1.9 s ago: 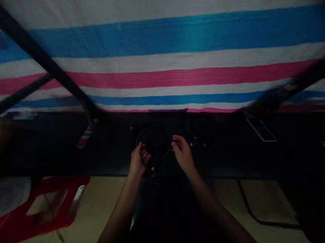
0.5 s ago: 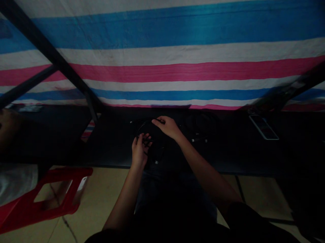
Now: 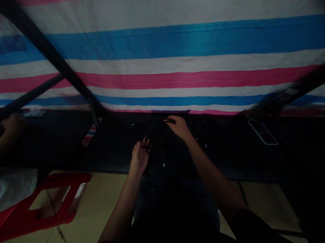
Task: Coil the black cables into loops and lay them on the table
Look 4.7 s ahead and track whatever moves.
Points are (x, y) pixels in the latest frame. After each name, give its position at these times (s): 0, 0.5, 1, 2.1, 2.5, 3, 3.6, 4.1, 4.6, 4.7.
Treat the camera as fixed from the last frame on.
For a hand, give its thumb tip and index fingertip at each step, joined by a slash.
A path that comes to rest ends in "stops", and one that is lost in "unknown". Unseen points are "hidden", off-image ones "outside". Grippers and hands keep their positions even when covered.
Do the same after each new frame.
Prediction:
black cable with metal plugs: (157, 137) (157, 138) (154, 138) (152, 138) (154, 138) (153, 139) (154, 143) (156, 138) (159, 148) (163, 148)
left hand: (141, 141)/(141, 144) (139, 143)/(142, 148) (139, 142)/(140, 144) (141, 131)/(142, 132) (136, 138)/(137, 137) (128, 135)/(129, 133) (133, 141)/(134, 145) (136, 128)/(147, 128) (153, 127)/(154, 126) (153, 127)/(154, 126)
right hand: (164, 121)/(164, 123) (168, 118)/(169, 122) (168, 118)/(168, 122) (168, 144)/(167, 142) (163, 148)/(164, 143) (174, 136)/(176, 131) (169, 137)/(170, 136) (171, 134)/(171, 134) (177, 137)/(173, 135) (180, 138)/(174, 136)

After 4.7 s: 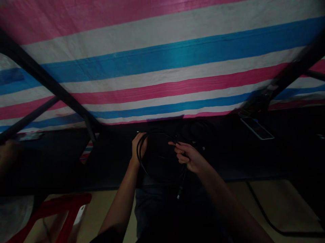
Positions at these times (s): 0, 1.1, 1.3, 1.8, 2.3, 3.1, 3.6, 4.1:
black cable with metal plugs: (160, 157) (162, 155) (160, 154) (159, 153) (159, 153) (161, 156) (138, 174) (101, 187)
black cable with metal plugs: (159, 142) (159, 142) (159, 142) (159, 142) (159, 142) (158, 146) (164, 138) (159, 147)
left hand: (148, 137)/(149, 136) (143, 130)/(151, 134) (152, 135)/(152, 133) (148, 134)/(149, 138) (149, 134)/(151, 136) (155, 141)/(154, 143) (130, 159)/(131, 160) (28, 199)/(63, 190)
right hand: (175, 145)/(170, 144) (172, 140)/(169, 144) (168, 141)/(165, 145) (168, 144)/(167, 140) (166, 143)/(163, 142) (163, 136)/(162, 138) (180, 121)/(182, 124) (167, 131)/(169, 133)

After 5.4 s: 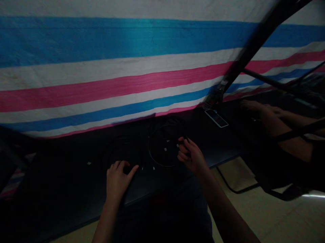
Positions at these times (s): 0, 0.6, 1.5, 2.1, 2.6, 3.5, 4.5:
black cable with metal plugs: (166, 144) (159, 164) (149, 170) (149, 170) (150, 169) (145, 189) (139, 150)
black cable with metal plugs: (121, 154) (114, 157) (111, 158) stops
black cable with metal plugs: (169, 130) (169, 130) (168, 131) (176, 132) (176, 145) (174, 148) (177, 156)
left hand: (137, 165)/(130, 167) (137, 155)/(131, 149) (157, 128)/(153, 127) (167, 130)/(163, 126) (155, 151)/(153, 144) (145, 173)/(147, 171) (129, 126)/(131, 122)
right hand: (184, 140)/(180, 141) (171, 155)/(169, 155) (176, 128)/(176, 127) (185, 126)/(186, 123) (186, 136)/(184, 131) (185, 140)/(184, 135) (168, 146)/(167, 152)

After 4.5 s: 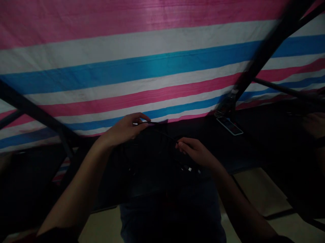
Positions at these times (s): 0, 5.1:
black cable with metal plugs: (155, 145) (149, 167)
left hand: (150, 125)/(150, 123) (84, 118)/(75, 136)
right hand: (178, 144)/(177, 150) (206, 200)/(207, 211)

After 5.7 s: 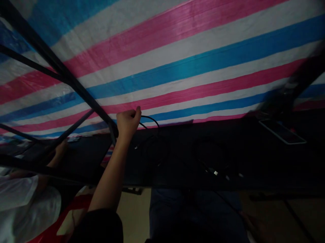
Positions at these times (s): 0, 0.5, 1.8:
black cable with metal plugs: (162, 150) (165, 152) (173, 170)
left hand: (139, 107)/(132, 121) (141, 104)/(133, 119) (174, 139)/(166, 151)
right hand: (240, 207)/(236, 214) (213, 190)/(211, 191) (168, 157)/(173, 170)

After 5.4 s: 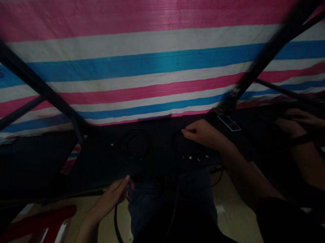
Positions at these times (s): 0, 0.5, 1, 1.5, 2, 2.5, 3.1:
black cable with metal plugs: (175, 186) (164, 169) (168, 167) (170, 167) (170, 173) (167, 173) (172, 161)
left hand: (135, 176)/(137, 189) (168, 151)/(169, 161) (163, 154)/(161, 162) (156, 161)/(159, 161) (151, 164)/(155, 163) (162, 165)/(163, 166) (157, 160)/(159, 163)
right hand: (182, 132)/(198, 136) (167, 143)/(179, 149) (170, 145)/(179, 154) (182, 149)/(193, 157) (185, 159)/(196, 163) (172, 162)/(172, 166) (193, 143)/(194, 149)

